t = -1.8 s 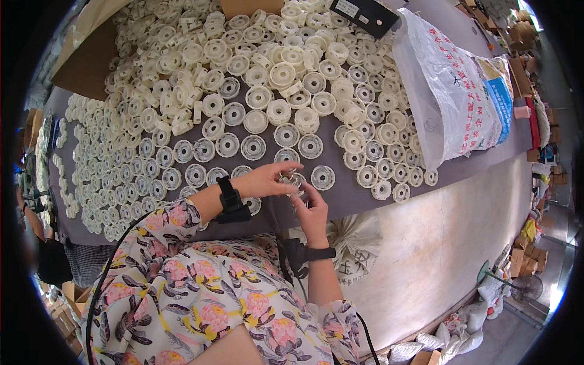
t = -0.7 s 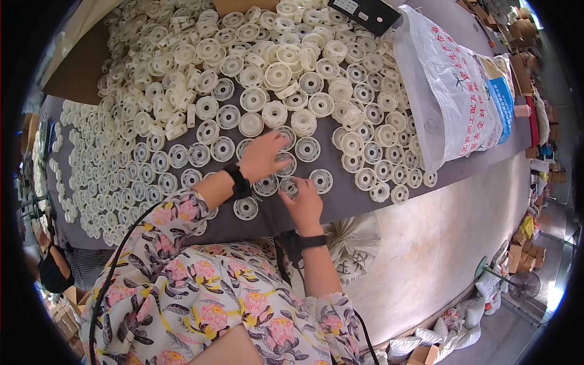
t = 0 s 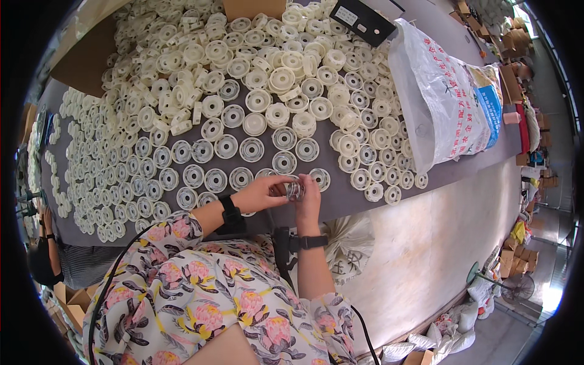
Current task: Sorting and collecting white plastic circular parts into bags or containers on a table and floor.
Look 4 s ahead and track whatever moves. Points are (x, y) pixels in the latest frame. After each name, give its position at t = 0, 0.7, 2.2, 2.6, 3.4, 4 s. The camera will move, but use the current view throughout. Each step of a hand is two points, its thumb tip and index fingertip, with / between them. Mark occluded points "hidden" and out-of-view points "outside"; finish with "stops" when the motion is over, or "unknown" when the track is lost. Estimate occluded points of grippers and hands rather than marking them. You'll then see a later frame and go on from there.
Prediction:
bunch of metal rings: (294, 190) (273, 181) (241, 203) (245, 199) hidden hidden
left hand: (285, 205)/(295, 184) (264, 187)/(263, 187) (241, 188)/(243, 204) (248, 194)/(249, 195) (260, 211)/(271, 189) (223, 179)/(221, 153)
right hand: (306, 178)/(300, 176) (296, 186)/(289, 178) (350, 165)/(364, 157) (324, 168)/(331, 161) (356, 182)/(374, 177) (301, 196)/(309, 182)

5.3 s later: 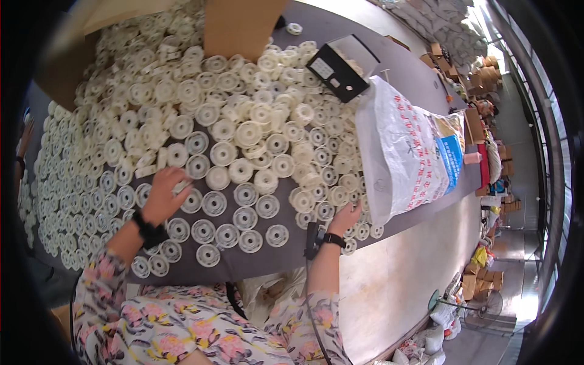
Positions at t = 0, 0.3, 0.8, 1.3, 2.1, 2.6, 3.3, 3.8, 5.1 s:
bunch of metal rings: (181, 187) (149, 221) (166, 227) (150, 242) (129, 264) (100, 269) (89, 246) hidden hidden
left hand: (188, 189)/(186, 182) (154, 221)/(153, 215) (175, 230)/(174, 216) (192, 215)/(189, 193) (134, 264)/(133, 255) (103, 273)/(102, 265) (92, 244)/(90, 238) (103, 243)/(101, 241) (122, 219)/(120, 220)
right hand: (351, 202)/(357, 199) (373, 182)/(388, 179) (284, 185)/(283, 175) (218, 217)/(220, 209) (197, 278)/(212, 273) (191, 279)/(206, 273) (339, 214)/(351, 211) (350, 137)/(360, 129) (313, 106)/(295, 101)

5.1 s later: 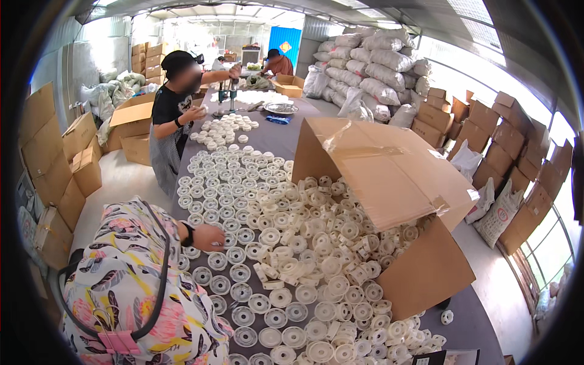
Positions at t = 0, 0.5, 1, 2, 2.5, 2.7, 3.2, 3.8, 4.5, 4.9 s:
bunch of metal rings: hidden hidden (180, 276) (185, 283) (176, 283) (179, 275) (182, 293) (186, 316) (169, 293) (161, 280)
single metal ring: hidden hidden hidden hidden hidden (187, 305) (206, 336) hidden hidden hidden
single metal ring: hidden hidden hidden hidden hidden hidden hidden hidden (182, 326) (190, 289)
left hand: (221, 251)/(220, 248) (230, 332)/(256, 329) (173, 275)/(186, 277) (176, 285)/(192, 285) (174, 273)/(178, 280) (183, 276)/(177, 278) (179, 287)/(193, 284) (185, 308)/(195, 312) (166, 288)/(169, 290) (163, 268)/(166, 268)
right hand: outside (264, 362)/(265, 357) (173, 284)/(178, 288) (179, 300)/(184, 301) (179, 290)/(183, 292) (182, 297)/(191, 309) (195, 331)/(211, 349) (179, 316)/(198, 325) (175, 316)/(186, 329) (179, 281)/(195, 290)

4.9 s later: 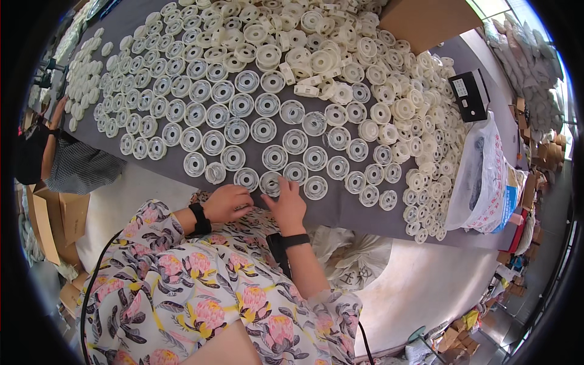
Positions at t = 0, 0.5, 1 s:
bunch of metal rings: (260, 219) (238, 225) (233, 222)
single metal ring: (272, 184) (253, 177) hidden
left hand: (248, 210)/(249, 206) (231, 236)/(243, 223) (232, 228)/(234, 217)
right hand: (266, 195)/(282, 178) (251, 219)/(248, 213) (239, 249)/(235, 242)

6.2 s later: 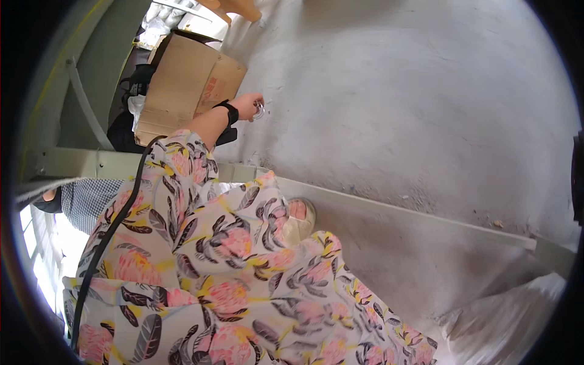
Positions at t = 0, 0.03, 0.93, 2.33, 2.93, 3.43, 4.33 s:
bunch of metal rings: (259, 110) (275, 114) (294, 108) (359, 60) (334, 83) (321, 74) (328, 80)
left hand: (270, 116)/(275, 114) (272, 115)/(277, 113) (290, 109)/(293, 106) (351, 57)/(347, 47) (329, 77)/(332, 71) (315, 74)/(312, 60) (323, 78)/(319, 68)
right hand: outside/(491, 362) outside/(492, 358) (511, 157)/(521, 136) (508, 310)/(538, 296) (510, 282)/(539, 266) (514, 282)/(541, 265) (507, 329)/(533, 320)

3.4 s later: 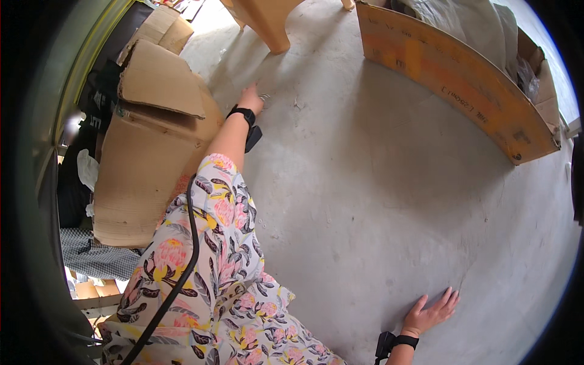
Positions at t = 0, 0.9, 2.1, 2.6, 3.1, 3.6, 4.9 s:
bunch of metal rings: (263, 98) (270, 105) (387, 174) (388, 276) (357, 244) hidden hidden
left hand: (257, 100)/(255, 82) (265, 104)/(261, 90) (391, 172)/(400, 154) (392, 265)/(422, 269) (359, 243)/(378, 248) (332, 227)/(340, 227) unknown
right hand: (429, 296)/(453, 288) (429, 324)/(453, 320) (474, 215)/(465, 213) (429, 262)/(419, 250) unknown

